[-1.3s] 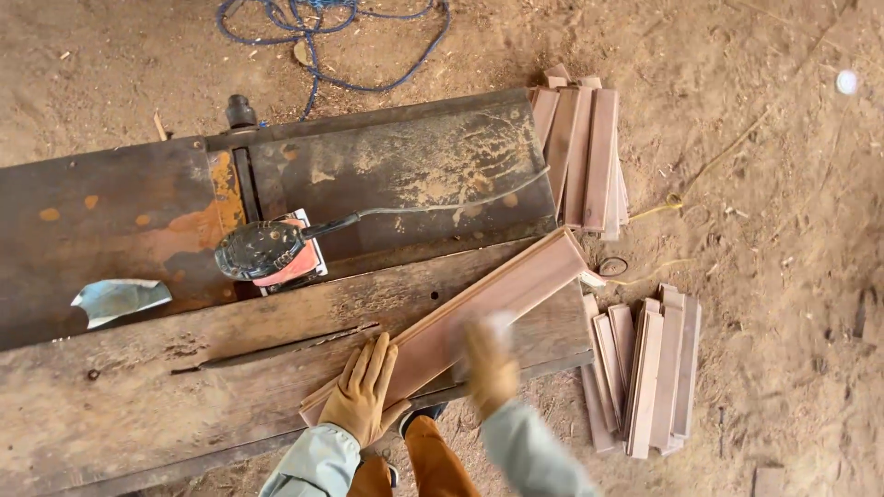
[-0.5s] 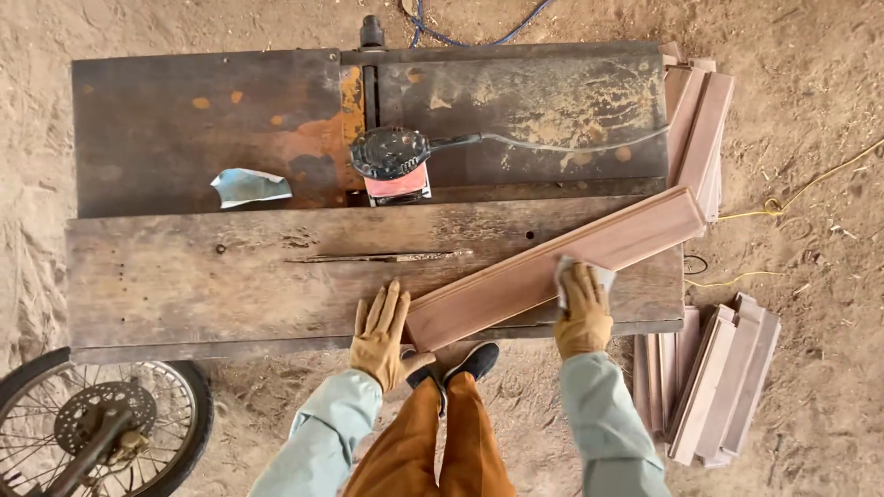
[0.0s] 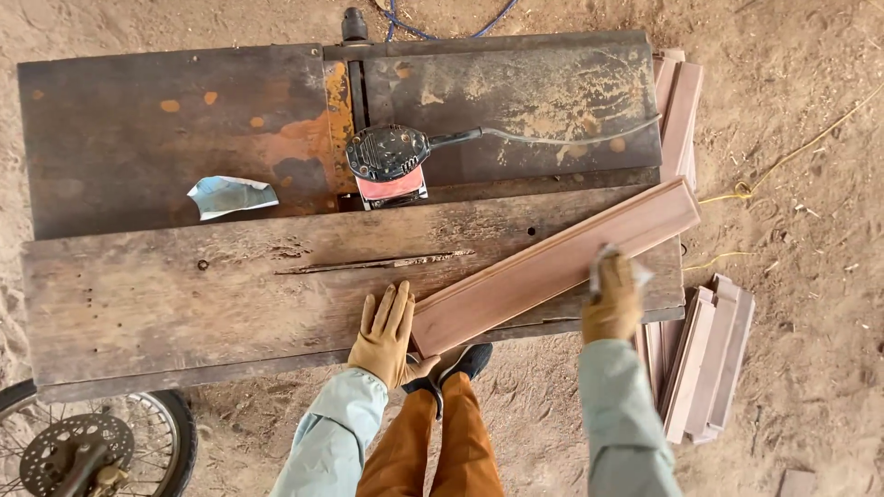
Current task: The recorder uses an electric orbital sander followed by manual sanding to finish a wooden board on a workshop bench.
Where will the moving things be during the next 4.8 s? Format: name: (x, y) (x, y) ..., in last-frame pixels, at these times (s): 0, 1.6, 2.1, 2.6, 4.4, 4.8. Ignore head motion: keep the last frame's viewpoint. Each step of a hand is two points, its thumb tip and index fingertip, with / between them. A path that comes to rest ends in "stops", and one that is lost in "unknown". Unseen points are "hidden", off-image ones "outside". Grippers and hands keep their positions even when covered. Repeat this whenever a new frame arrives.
long reddish wooden board: (555, 268) (543, 267) (563, 253) (565, 253) (541, 260) (554, 267)
folded gray sandpaper: (617, 272) (467, 321) (508, 284) (591, 254) (541, 276) (666, 220)
left hand: (436, 360)/(408, 295) (438, 356)/(407, 294) (445, 347)/(419, 274) (437, 334)/(421, 273) (435, 321)/(432, 277) (537, 279)/(525, 240)
right hand: (592, 293)/(592, 264) (501, 325)/(474, 309) (540, 310)/(492, 302) (591, 291)/(556, 254) (569, 289)/(542, 267) (644, 246)/(641, 210)

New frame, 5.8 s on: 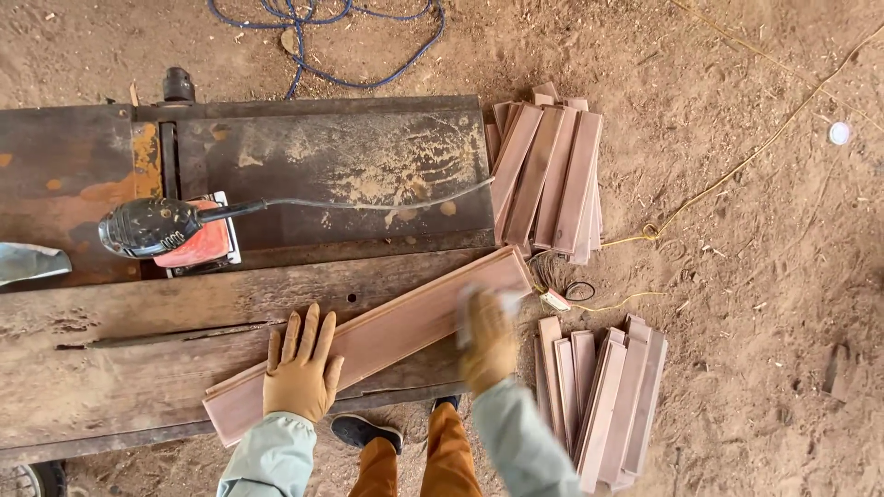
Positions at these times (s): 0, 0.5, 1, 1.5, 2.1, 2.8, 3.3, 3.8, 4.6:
folded gray sandpaper: (486, 312) (397, 362) (375, 332) (442, 331) (505, 301) (436, 297) (468, 285) (451, 288) (415, 299)
left hand: (339, 355)/(329, 313) (341, 353)/(332, 311) (341, 353)/(333, 311) (340, 352)/(332, 311) (339, 354)/(329, 312) (358, 372)/(325, 310) (357, 376)/(323, 303) (356, 376)/(324, 303) (357, 367)/(322, 300)
right hand: (493, 333)/(479, 302) (472, 315)/(475, 293) (378, 359)/(364, 335) (469, 322)/(452, 313) (484, 332)/(476, 305) (464, 312)/(455, 268) (469, 317)/(456, 284) (462, 318)/(436, 291) (392, 326)/(395, 295)

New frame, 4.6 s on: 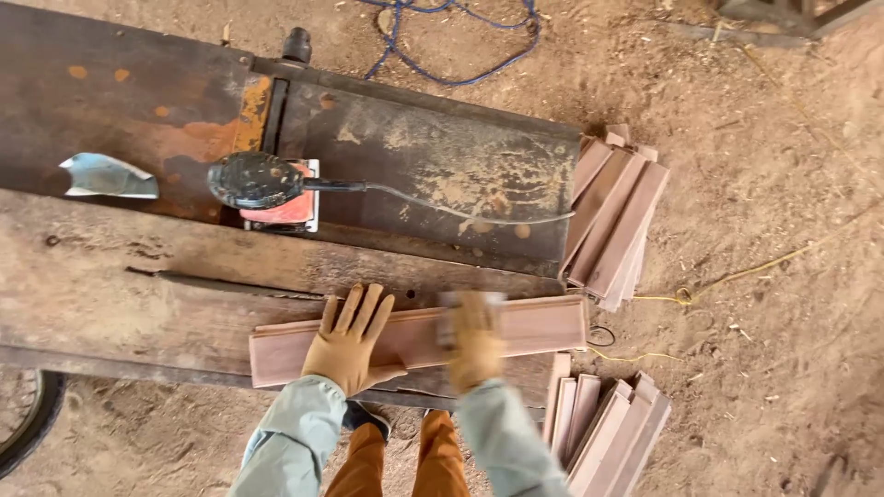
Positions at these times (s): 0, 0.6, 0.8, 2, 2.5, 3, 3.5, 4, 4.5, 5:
long reddish wooden board: (420, 340) (426, 342) (431, 344) (456, 401) (452, 360) (458, 351) (436, 338) stops
folded gray sandpaper: (470, 313) (476, 323) (582, 321) hidden (611, 371) (443, 354) (420, 343) (414, 351) (424, 342) (571, 346)
left hand: (405, 368)/(389, 295) (412, 369)/(399, 294) (413, 373)/(397, 298) (514, 398)/(514, 395) (405, 379)/(399, 366) (390, 387)/(384, 313) (370, 379)/(366, 302) (372, 380)/(362, 306) (373, 374)/(365, 302) (376, 370)/(366, 298)
right hand: (441, 334)/(449, 304) (483, 347)/(476, 303) (572, 348)/(562, 316) unknown

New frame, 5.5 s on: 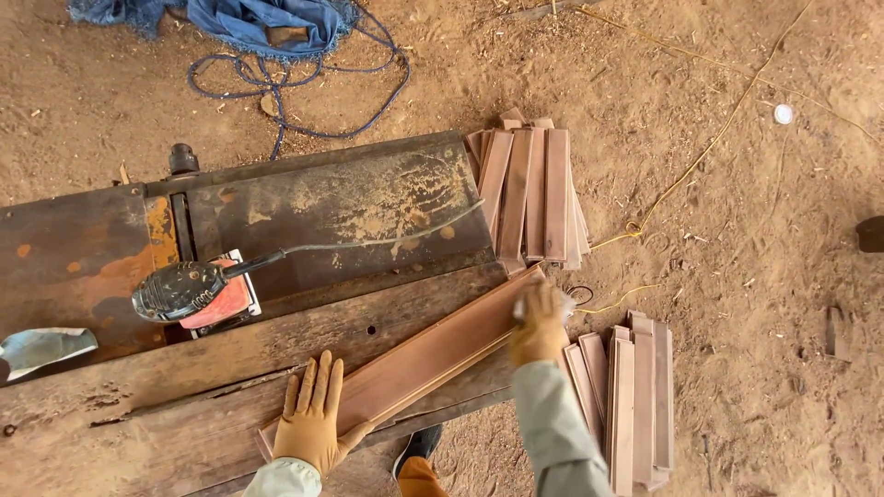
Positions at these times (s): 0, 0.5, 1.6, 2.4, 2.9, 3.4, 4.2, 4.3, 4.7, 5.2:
long reddish wooden board: (410, 363) (409, 366) (418, 369) (419, 361) (414, 366) (411, 363) (367, 379) (363, 378) stops
folded gray sandpaper: (543, 305) (485, 337) (554, 302) (550, 324) (554, 312) (528, 299) (316, 408) (283, 430) (307, 413) (378, 383)
left hand: (371, 423)/(334, 361) (368, 425)/(333, 363) (372, 427)/(336, 364) (377, 436)/(339, 361) (378, 432)/(338, 361) (378, 424)/(341, 356) (237, 449)/(221, 409) (236, 451)/(220, 409) (238, 473)/(217, 416) (245, 486)/(210, 431)
right hand: (516, 326)/(521, 299) (492, 349)/(482, 312) (539, 309)/(532, 283) (533, 359)/(519, 341) (515, 357)/(495, 329) (511, 318)/(511, 281) (318, 440)/(310, 411) (306, 449)/(284, 427) (305, 440)/(301, 402) (377, 407)/(379, 393)

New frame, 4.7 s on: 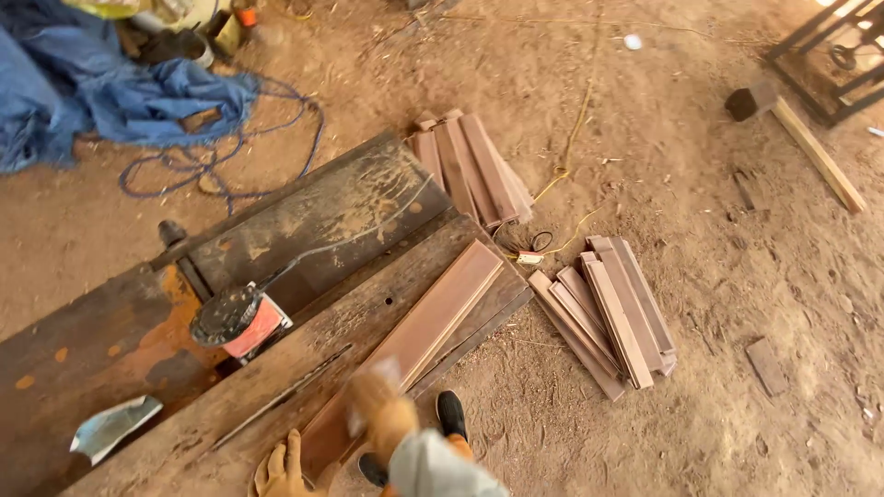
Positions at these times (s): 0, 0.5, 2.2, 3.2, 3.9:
long reddish wooden board: (402, 353) (406, 355) (421, 328) (425, 318) (421, 311)
folded gray sandpaper: (373, 388) (418, 351) (422, 350) (438, 339) (433, 319)
left hand: (332, 468)/(294, 428) (344, 468)/(295, 439) (364, 439)/(311, 416) (357, 427)/(321, 386) (353, 422)/(310, 384)
right hand: (381, 408)/(364, 382) (426, 368)/(422, 359) (458, 339)/(425, 333) (438, 354)/(427, 354) (429, 330)/(427, 330)

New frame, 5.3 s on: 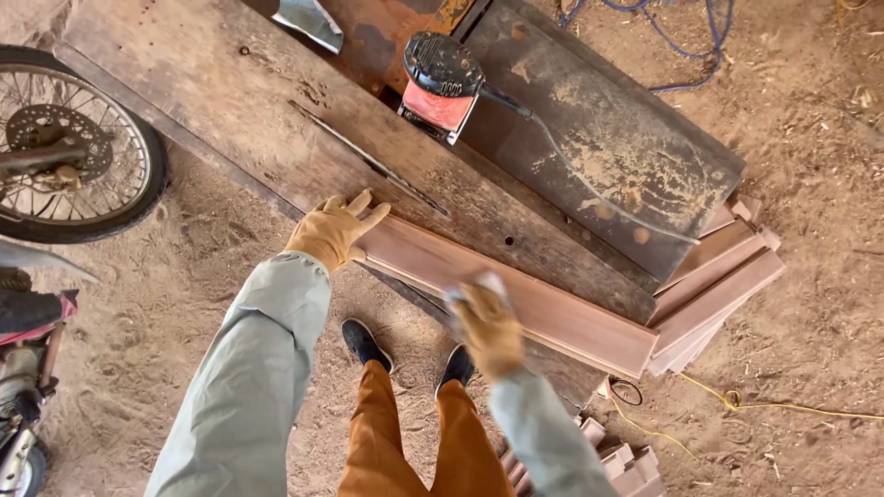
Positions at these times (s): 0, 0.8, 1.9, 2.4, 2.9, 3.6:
long reddish wooden board: (504, 294) (487, 281) (491, 275) (494, 283) (485, 284) (485, 285)
folded gray sandpaper: (477, 298) (474, 292) (601, 338) (407, 264) (438, 280) (531, 326)
left hand: (366, 260)/(392, 203) (357, 255)/(384, 196) (357, 214)/(348, 190) (357, 215)/(344, 201) stops
right hand: (458, 324)/(451, 300) (454, 298)/(454, 285) (586, 346)/(583, 325) (377, 270)/(377, 259) (409, 275)/(415, 271) (500, 324)/(500, 318)

